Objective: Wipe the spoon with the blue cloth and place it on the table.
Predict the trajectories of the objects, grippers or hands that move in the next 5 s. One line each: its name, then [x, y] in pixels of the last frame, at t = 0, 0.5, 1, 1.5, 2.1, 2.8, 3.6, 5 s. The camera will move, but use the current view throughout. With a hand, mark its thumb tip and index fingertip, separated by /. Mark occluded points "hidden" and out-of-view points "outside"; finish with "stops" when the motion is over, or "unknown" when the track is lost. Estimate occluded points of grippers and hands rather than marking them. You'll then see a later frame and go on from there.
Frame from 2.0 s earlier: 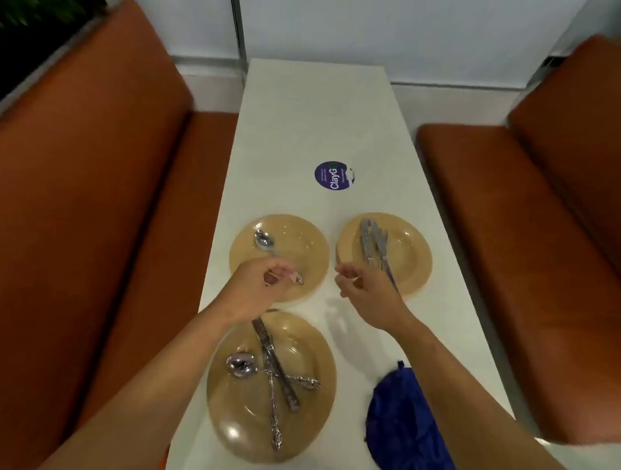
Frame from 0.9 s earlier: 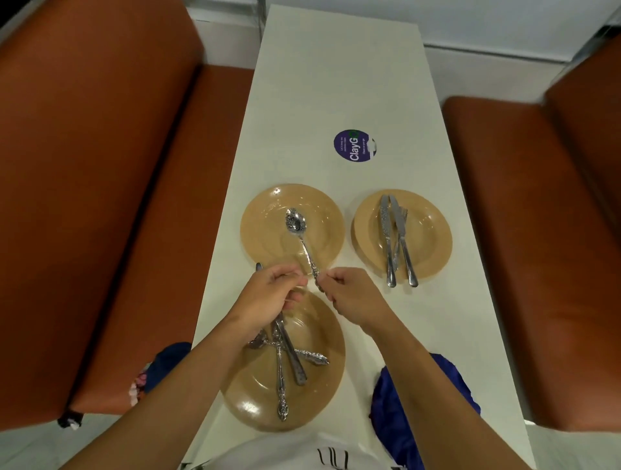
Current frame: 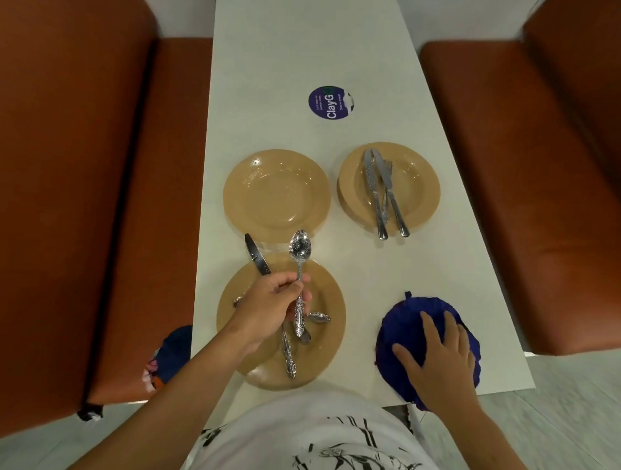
ornate silver spoon: [300, 279] [298, 286] [292, 274] [296, 291] [294, 297] [292, 285] [311, 300] [311, 284]
blue cloth: [425, 347] [393, 304] [293, 266] [305, 270] [280, 274] [279, 256] [292, 274] [316, 316]
left hand: [299, 284]/[310, 281] [298, 291]/[312, 288] [295, 278]/[308, 276] [300, 300]/[314, 301] [302, 298]/[313, 308] [296, 292]/[308, 294] [308, 299]/[311, 319] [287, 249]/[293, 255]
right hand: [398, 347]/[424, 318] [412, 277]/[399, 274] [340, 235]/[299, 239] [335, 238]/[321, 244] [302, 258]/[305, 240] [295, 246]/[298, 244] [312, 259]/[304, 271] [315, 304]/[323, 319]

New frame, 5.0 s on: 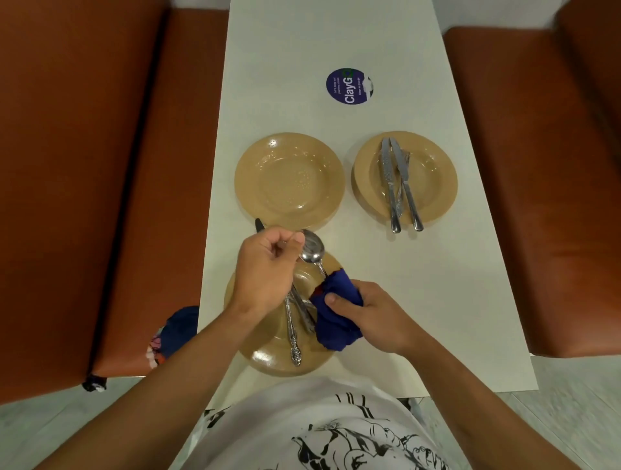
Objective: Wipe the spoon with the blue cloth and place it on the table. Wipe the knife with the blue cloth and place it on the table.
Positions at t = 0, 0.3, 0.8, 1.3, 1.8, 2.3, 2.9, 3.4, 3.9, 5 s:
ornate silver spoon: [325, 275] [316, 261] [314, 250] [333, 264] [333, 274] [339, 265] [369, 271] [380, 273] [384, 280] [379, 277]
blue cloth: [337, 310] [329, 299] [330, 307] [365, 232] [334, 239] [372, 204] [402, 314] [409, 312] [414, 315] [370, 310]
silver table knife: [294, 291] [294, 291] [294, 291] [294, 291] [294, 291] [294, 291] [294, 291] [294, 291] [294, 291] [276, 282]
left hand: [300, 237]/[306, 244] [290, 217]/[297, 226] [324, 263]/[333, 279] [333, 283]/[340, 296] [331, 287]/[337, 302] [337, 274]/[342, 290] [368, 290]/[376, 296] [372, 294]/[372, 301] [332, 281]/[338, 278] [252, 283]/[258, 280]
right hand: [325, 294]/[332, 310] [320, 286]/[322, 301] [324, 293]/[322, 306] [383, 218]/[358, 212] [328, 233]/[329, 235] [374, 215]/[371, 180] [374, 275]/[368, 289] [381, 272]/[389, 291] [387, 277]/[398, 295] [294, 287]/[303, 295]

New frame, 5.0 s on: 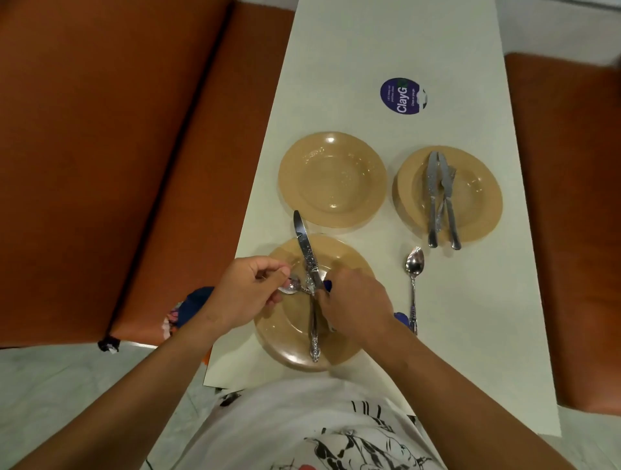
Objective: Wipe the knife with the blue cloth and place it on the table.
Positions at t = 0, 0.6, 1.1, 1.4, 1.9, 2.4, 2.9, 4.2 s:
blue cloth: [399, 319] [335, 281] [361, 323] [379, 285] [363, 247] [349, 249] [423, 193] [357, 253]
silver table knife: [314, 273] [316, 265] [320, 250] [323, 261] [341, 272] [344, 275] [342, 275] [348, 266]
left hand: [285, 271]/[291, 270] [308, 267]/[315, 271] [323, 257]/[329, 271] [325, 271]/[329, 283] [339, 274]/[348, 290] [342, 280]/[350, 298] [336, 287]/[347, 298] [339, 272]/[347, 296]
right hand: [324, 283]/[332, 292] [329, 280]/[338, 294] [347, 287]/[344, 291] [388, 262]/[377, 255] [382, 235]/[353, 232] [339, 246]/[340, 267] [415, 185]/[404, 198] [351, 233]/[339, 244]

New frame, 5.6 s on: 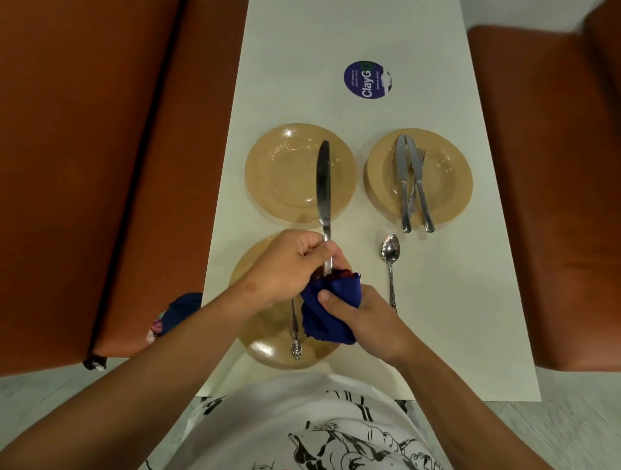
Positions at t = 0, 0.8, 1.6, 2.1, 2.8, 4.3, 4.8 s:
blue cloth: [330, 307] [355, 239] [420, 279] [440, 324] [463, 328] [458, 231] [453, 211]
silver table knife: [327, 231] [348, 257] [378, 265] [422, 280] [448, 292] [453, 275] [453, 275]
left hand: [330, 243]/[341, 259] [346, 272]/[354, 289] [383, 283]/[381, 295] [421, 295]/[414, 309] [442, 309]/[435, 287] [409, 191]/[394, 205] [416, 184]/[414, 203]
right hand: [322, 294]/[316, 304] [344, 221]/[336, 233] [397, 265]/[401, 273] [423, 312]/[431, 332] [447, 319]/[454, 332] [475, 217]/[464, 209] [484, 209]/[458, 195]

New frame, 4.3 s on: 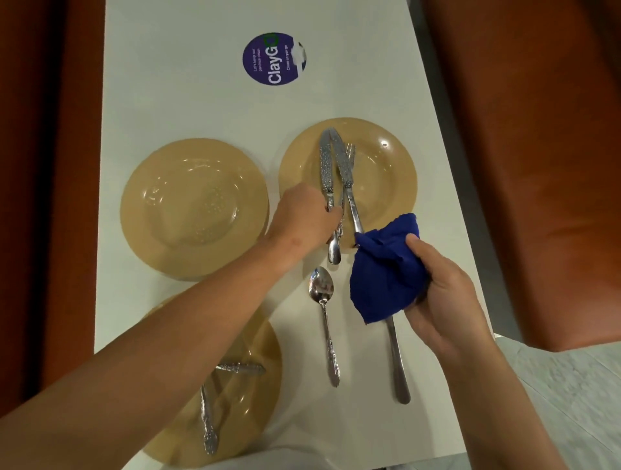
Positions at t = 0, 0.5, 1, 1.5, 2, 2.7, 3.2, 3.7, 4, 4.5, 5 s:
blue cloth: [386, 268] [382, 236] [292, 254] [288, 228] [365, 150] [299, 244] [272, 293] [278, 351] [260, 324] [281, 344] [319, 327]
silver table knife: [330, 199] [318, 208] [286, 249] [273, 282] [276, 282] [302, 263] [263, 243] [256, 249] [247, 254] [265, 271] [272, 254]
left hand: [336, 206]/[317, 230] [319, 218]/[320, 243] [279, 283]/[289, 309] [268, 304]/[271, 346] [266, 304]/[279, 321] [238, 230]/[268, 256] [246, 149]/[274, 169] [233, 159]/[262, 176] [225, 158]/[256, 176] [242, 184]/[269, 194] [277, 265]/[292, 276]
right hand: [409, 243]/[388, 241] [418, 231]/[388, 212] [306, 225]/[296, 212] [267, 214]/[291, 188] [371, 114]/[367, 118] [289, 218]/[279, 240] [256, 273]/[253, 285] [263, 333]/[258, 343] [245, 302]/[239, 311] [265, 325]/[261, 344] [299, 308]/[297, 311]

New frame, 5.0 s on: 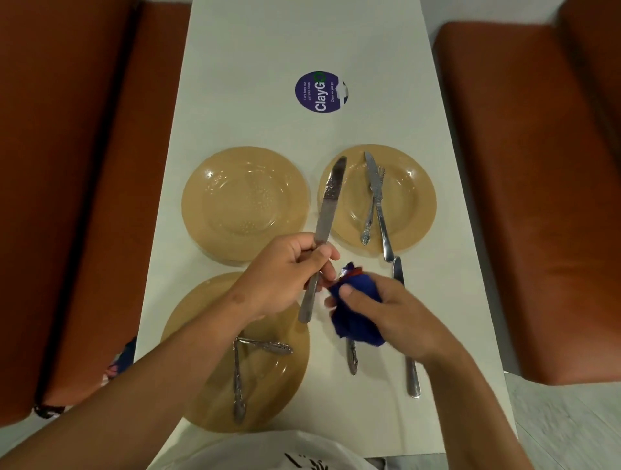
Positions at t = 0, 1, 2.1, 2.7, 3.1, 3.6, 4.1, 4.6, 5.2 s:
blue cloth: [356, 306] [356, 254] [385, 206] [437, 285] [441, 336] [449, 347] [433, 340] [448, 332] [440, 279]
silver table knife: [321, 241] [334, 266] [339, 259] [378, 261] [416, 310] [429, 327] [417, 324] [423, 325] [423, 325]
left hand: [325, 250]/[336, 261] [322, 277]/[340, 291] [333, 265]/[344, 276] [373, 279]/[385, 277] [410, 315]/[417, 320] [414, 357]/[412, 328] [411, 360]/[410, 328] [418, 348]/[412, 326] [392, 217]/[375, 221]
right hand: [342, 287]/[336, 292] [331, 239]/[326, 251] [375, 187]/[370, 192] [404, 279]/[410, 265] [415, 336]/[421, 329] [429, 347]/[434, 334] [423, 343]/[422, 338] [429, 332]/[443, 313] [467, 256]/[453, 250]

